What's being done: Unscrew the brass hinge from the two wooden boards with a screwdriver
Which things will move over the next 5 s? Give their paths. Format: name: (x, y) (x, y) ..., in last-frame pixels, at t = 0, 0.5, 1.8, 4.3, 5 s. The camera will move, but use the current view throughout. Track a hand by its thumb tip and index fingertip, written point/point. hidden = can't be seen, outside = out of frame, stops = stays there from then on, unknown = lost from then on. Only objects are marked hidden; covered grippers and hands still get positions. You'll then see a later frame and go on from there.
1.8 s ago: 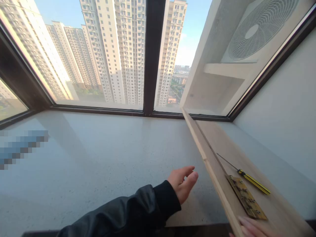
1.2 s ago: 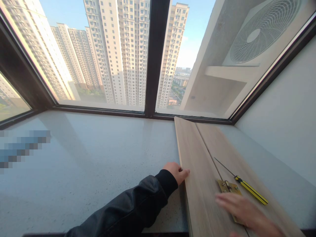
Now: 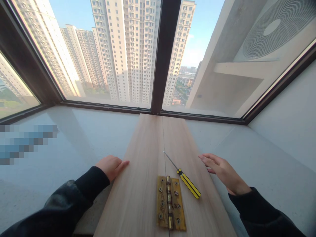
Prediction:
hinged pair of wooden boards: (165, 168) (163, 169) (162, 170) (162, 162) (162, 162)
yellow and black screwdriver: (183, 176) (183, 176) (183, 176) (177, 166) (183, 140)
right hand: (201, 156)/(199, 157) (200, 154)/(197, 155) (200, 155)/(200, 155) (189, 176)/(193, 175) (208, 134)/(202, 150)

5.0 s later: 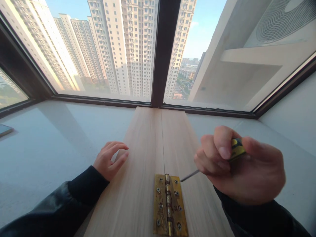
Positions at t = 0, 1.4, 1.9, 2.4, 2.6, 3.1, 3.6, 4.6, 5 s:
yellow and black screwdriver: (217, 160) (222, 199) (201, 180) (203, 178) (206, 176) (207, 175) (206, 169) (205, 169) (207, 175)
right hand: (238, 136)/(226, 159) (241, 216)/(223, 221) (235, 202)/(202, 169) (249, 193)/(208, 174) (239, 171)/(202, 172) (242, 189)/(206, 176) (244, 176)/(201, 172) (235, 158)/(195, 171) (213, 147)/(194, 174)

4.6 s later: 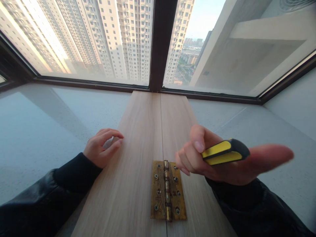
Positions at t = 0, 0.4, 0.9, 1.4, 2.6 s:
yellow and black screwdriver: (212, 156) (214, 162) (209, 158) (214, 162) (218, 158)
right hand: (265, 143)/(204, 159) (229, 129)/(203, 163) (229, 132)/(198, 155) (226, 134)/(201, 164) (290, 167)/(210, 163)

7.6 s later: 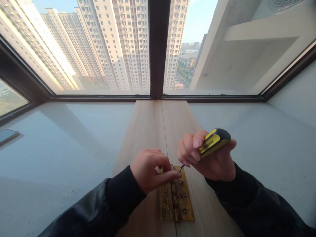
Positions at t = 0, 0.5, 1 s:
yellow and black screwdriver: (203, 149) (215, 142) (200, 151)
left hand: (185, 180)/(171, 177) (187, 176)/(188, 171) (163, 150)/(159, 151)
right hand: (237, 138)/(198, 149) (254, 123)/(212, 134) (226, 134)/(190, 140)

